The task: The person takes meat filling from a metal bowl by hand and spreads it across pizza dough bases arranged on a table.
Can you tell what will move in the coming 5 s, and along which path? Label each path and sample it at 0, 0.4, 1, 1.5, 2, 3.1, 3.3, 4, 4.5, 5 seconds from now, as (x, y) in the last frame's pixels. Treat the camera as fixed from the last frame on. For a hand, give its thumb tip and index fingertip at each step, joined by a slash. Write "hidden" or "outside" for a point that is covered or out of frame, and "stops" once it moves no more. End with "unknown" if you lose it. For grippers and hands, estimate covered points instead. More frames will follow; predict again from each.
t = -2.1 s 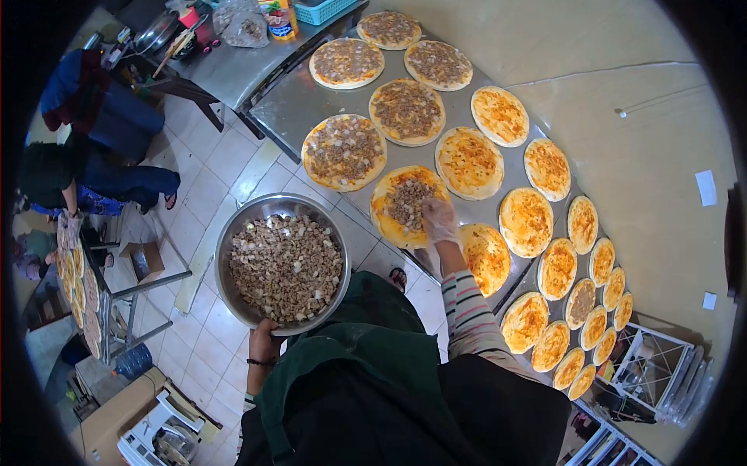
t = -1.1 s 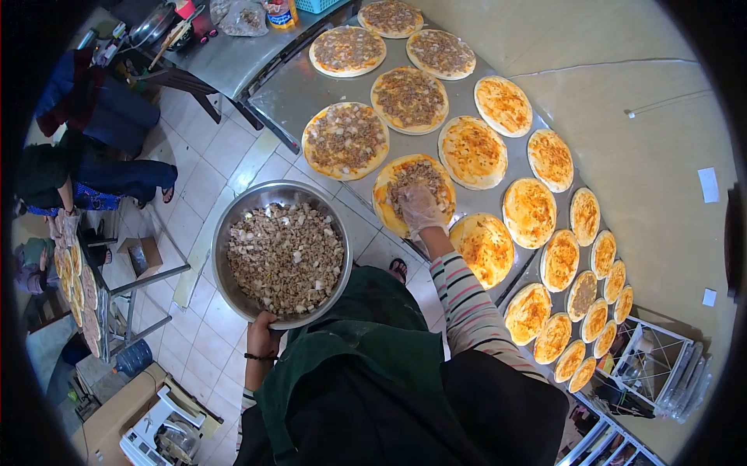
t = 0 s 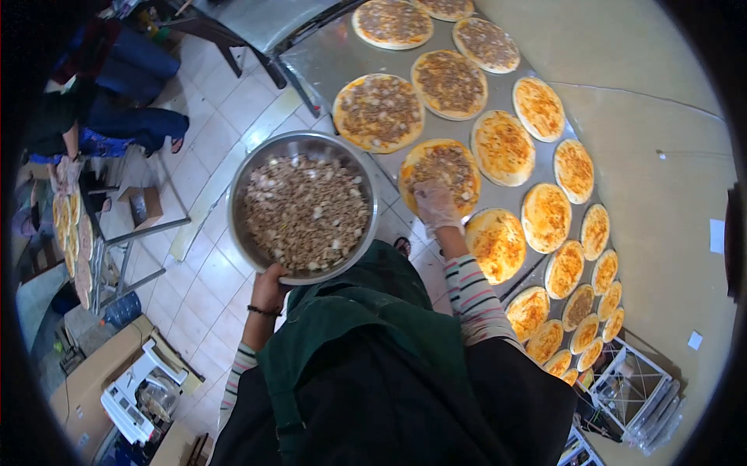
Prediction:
metal bowl of meat filling: (303, 209) (336, 199) (336, 203) (320, 207) (313, 211) (297, 215) (296, 215) (297, 213) stops
left hand: (285, 268)/(287, 252) (308, 260)/(311, 248) (312, 263)/(312, 246) (297, 267)/(299, 254) (291, 271)/(293, 256) (277, 276)/(279, 259) (277, 275)/(279, 261) (279, 273)/(281, 257) (278, 269)/(280, 255) (278, 267)/(279, 252)
right hand: (420, 190)/(423, 190) (329, 248)/(327, 242) (348, 217)/(341, 222) (475, 179)/(471, 174) (465, 168)/(466, 169) (426, 155)/(431, 152) (432, 158)/(431, 152) (420, 167)/(422, 166) (444, 151)/(443, 149) (437, 151)/(438, 151)

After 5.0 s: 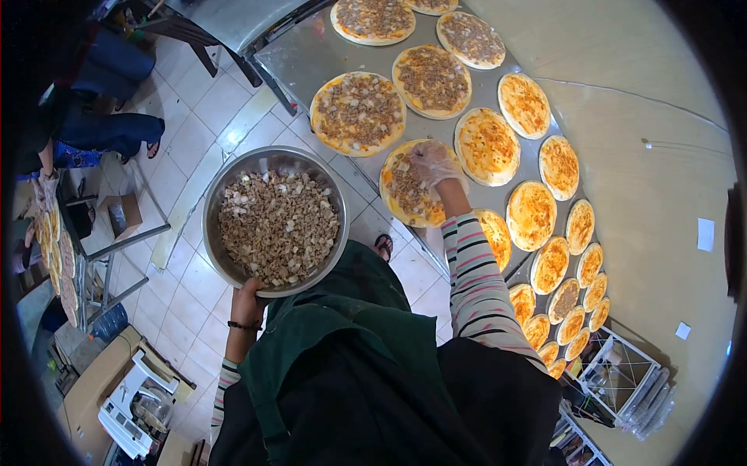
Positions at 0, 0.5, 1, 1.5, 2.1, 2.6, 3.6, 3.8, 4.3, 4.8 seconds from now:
metal bowl of meat filling: (275, 221) (278, 220) (276, 219) (279, 220) (285, 217) (300, 223) (357, 264) (353, 273) (348, 284) (338, 288)
left hand: (260, 285)/(259, 267) (261, 283)/(260, 264) (260, 284)/(261, 267) (261, 284)/(261, 267) (266, 281)/(264, 264) (280, 290)/(282, 275) (351, 324)/(348, 310) (349, 330)/(349, 319) (349, 337)/(346, 327) (342, 341)/(339, 327)
right hand: (419, 154)/(421, 153) (436, 144)/(438, 144) (431, 145)/(435, 147) (434, 133)/(440, 132) (449, 158)/(453, 157) (450, 172)/(453, 173) (370, 303)/(366, 298) (384, 285)/(375, 283) (433, 203)/(429, 201) (410, 210)/(413, 204)

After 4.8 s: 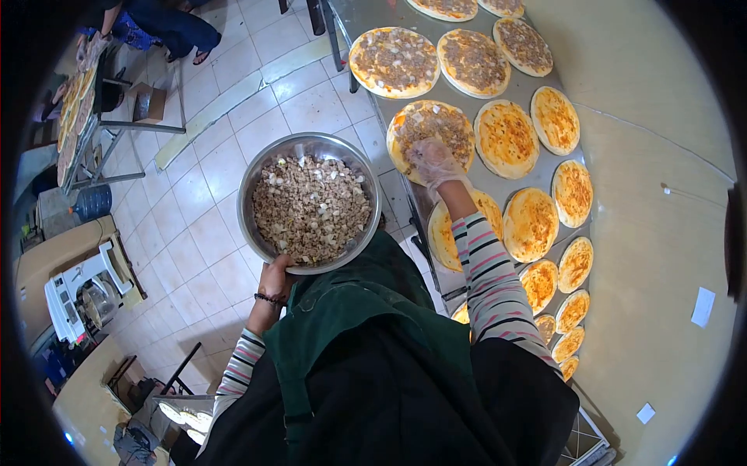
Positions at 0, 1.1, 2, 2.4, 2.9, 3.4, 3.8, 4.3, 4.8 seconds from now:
right hand: (411, 157)/(415, 154) (405, 125)/(410, 125) (413, 160)/(414, 158) (405, 172)/(408, 170) (461, 161)/(459, 156) (437, 159)/(438, 158) (436, 171)/(435, 171) (479, 147)/(474, 144) (463, 137)/(466, 138)

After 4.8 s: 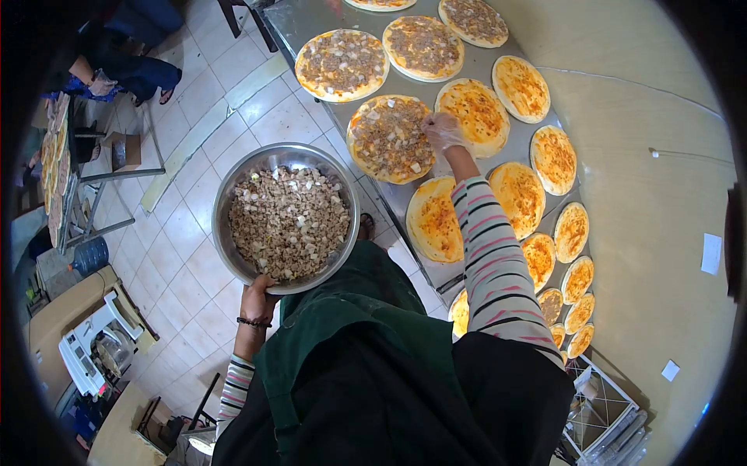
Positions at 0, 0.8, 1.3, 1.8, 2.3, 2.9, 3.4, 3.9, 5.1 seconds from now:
metal bowl of meat filling: (286, 218) (306, 191) (291, 161) (269, 133) (311, 109) (391, 92) (391, 87) (354, 87) (342, 86)
handful of meat filling: hidden hidden hidden hidden hidden (377, 101) (495, 108) (483, 111) (478, 111)
left hand: (270, 281)/(272, 264) (278, 255)/(281, 248) (253, 218)/(258, 203) (222, 187)/(230, 175) (260, 152)/(272, 137) (340, 124)/(348, 112) (343, 117)/(344, 105) (307, 121)/(312, 116) (294, 122)/(298, 113)
right hand: (425, 125)/(428, 125) (309, 230)/(304, 228) (429, 115)/(428, 112) (436, 120)/(439, 121) (361, 103)/(369, 90) (375, 85)/(373, 83) (500, 94)/(493, 92) (495, 118)/(494, 115) (470, 108)/(470, 108)

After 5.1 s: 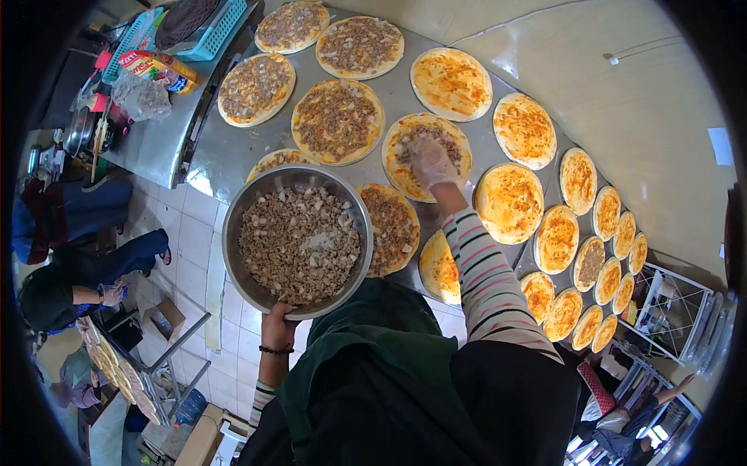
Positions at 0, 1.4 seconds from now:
right hand: (417, 155)/(416, 152) (405, 132)/(411, 132)

